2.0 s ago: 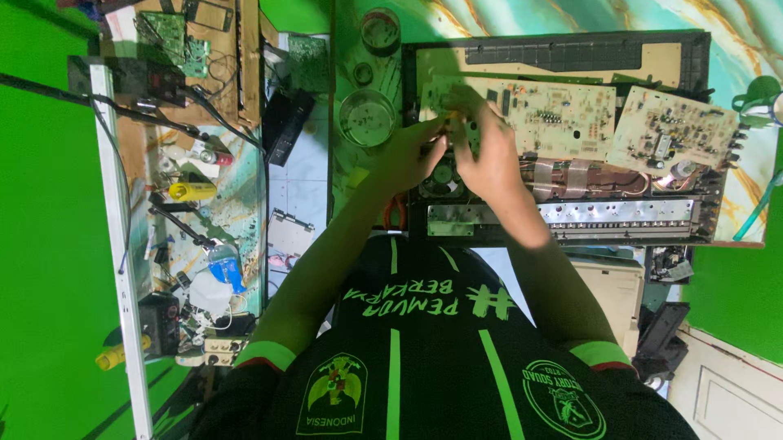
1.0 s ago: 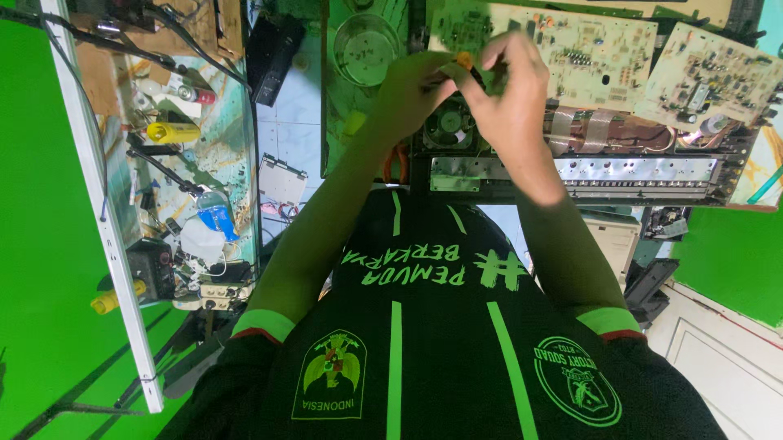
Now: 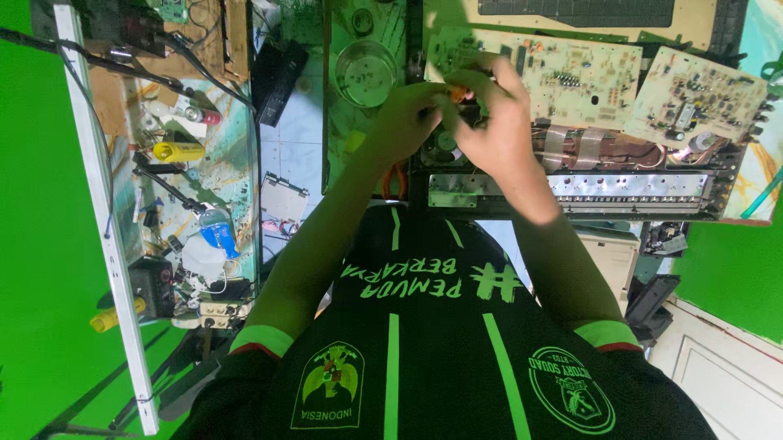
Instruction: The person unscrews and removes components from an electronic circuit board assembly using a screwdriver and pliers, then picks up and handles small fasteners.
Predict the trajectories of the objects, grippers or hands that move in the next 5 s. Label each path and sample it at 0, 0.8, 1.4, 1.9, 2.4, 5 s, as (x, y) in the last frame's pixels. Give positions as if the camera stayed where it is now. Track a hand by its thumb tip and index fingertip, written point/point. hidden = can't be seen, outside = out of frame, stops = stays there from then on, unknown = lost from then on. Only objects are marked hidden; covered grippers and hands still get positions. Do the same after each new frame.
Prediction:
left hand: (447, 105)/(454, 86) (445, 109)/(448, 85) (450, 109)/(452, 93) (453, 111)/(446, 88) (436, 101)/(438, 92) (415, 163)/(412, 161)
right hand: (454, 95)/(457, 75) (447, 103)/(454, 70) (445, 101)/(449, 79) (453, 104)/(456, 94) (479, 97)/(478, 94) (435, 171)/(434, 175)

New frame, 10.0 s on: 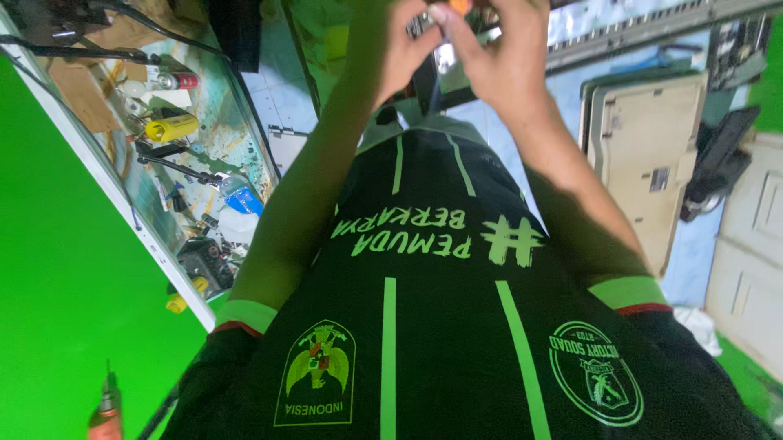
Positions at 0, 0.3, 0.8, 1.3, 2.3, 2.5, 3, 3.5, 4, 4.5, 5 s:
orange-handled screwdriver: (459, 5) (417, 2) (381, 3) (385, 8) (371, 8) (366, 4) (376, 13) (368, 24) (362, 14) outside (388, 6)
left hand: (444, 26)/(432, 13) (407, 33)/(409, 1) (396, 33)/outside (389, 27)/outside (388, 26)/outside (383, 31)/outside (386, 37)/(379, 1) (384, 42)/(377, 10) (381, 35)/outside (385, 30)/outside (395, 32)/outside
right hand: (442, 13)/outside (408, 14)/outside (381, 8)/outside (376, 23)/outside (369, 11)/outside outside (365, 12)/outside (361, 29)/outside (366, 26)/outside (366, 10)/outside (375, 21)/outside

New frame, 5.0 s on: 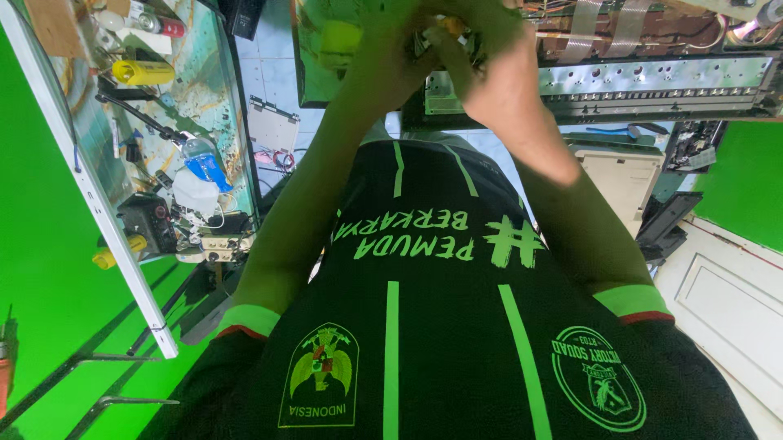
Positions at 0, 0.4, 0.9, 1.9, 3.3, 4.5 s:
orange-handled screwdriver: (450, 26) (434, 18) (437, 23) (436, 24) (449, 79) (435, 91)
left hand: (445, 49)/(443, 15) (435, 44)/(441, 18) (441, 40)/(440, 13) (437, 52)/(444, 18) (439, 98)/(448, 71) (431, 107)/(440, 78)
right hand: (440, 37)/(444, 7) (448, 40)/(438, 24) (451, 35)/(452, 18) (441, 39)/(448, 12) (438, 83)/(449, 26) (416, 99)/(437, 54)

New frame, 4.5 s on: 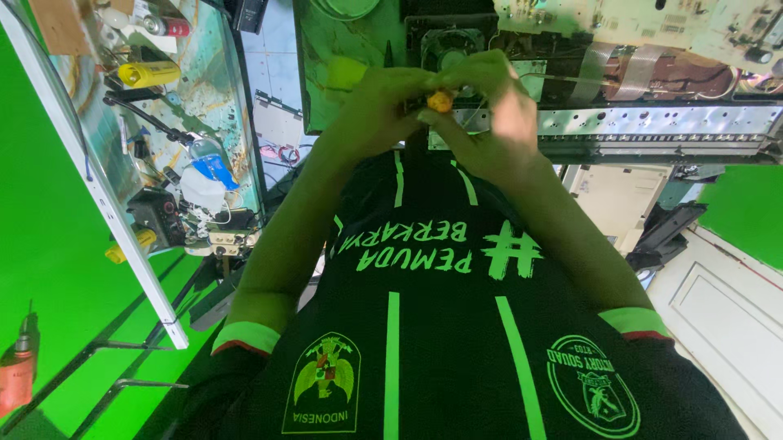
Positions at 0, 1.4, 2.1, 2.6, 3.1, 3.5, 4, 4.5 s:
orange-handled screwdriver: (439, 101) (431, 89) (437, 74) (436, 110) (430, 105) (434, 100) (428, 93) (423, 87)
left hand: (435, 114)/(445, 87) (439, 104)/(439, 74) (436, 96)/(443, 68) (431, 101)/(435, 85) (425, 115)/(439, 82) (424, 117)/(442, 86) (420, 106)/(430, 83) (410, 92)/(417, 63)
right hand: (419, 110)/(441, 70) (428, 117)/(438, 83) (441, 94)/(436, 71) (429, 122)/(436, 97) (418, 127)/(438, 100) (429, 112)/(446, 86) (425, 112)/(422, 85) (418, 97)/(427, 74)

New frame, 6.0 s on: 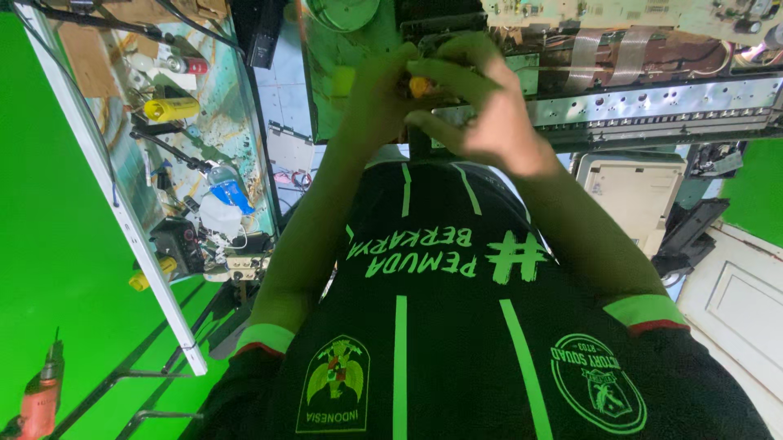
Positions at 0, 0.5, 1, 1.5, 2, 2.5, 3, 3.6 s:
orange-handled screwdriver: (420, 87) (433, 91) (429, 91) (431, 77) (405, 74) (352, 57) (300, 36) (311, 43)
left hand: (439, 93)/(430, 74) (431, 104)/(438, 73) (428, 99)/(432, 74) (438, 94)/(437, 60) (429, 85)/(429, 68) (392, 60)/(388, 48) (334, 33)/(337, 32) (321, 50)/(337, 44)
right hand: (422, 110)/(424, 73) (429, 104)/(437, 76) (412, 98)/(418, 74) (431, 83)/(428, 61) (462, 53)/(452, 49) (434, 83)/(440, 60) (441, 71)/(442, 63) (449, 71)/(446, 73)

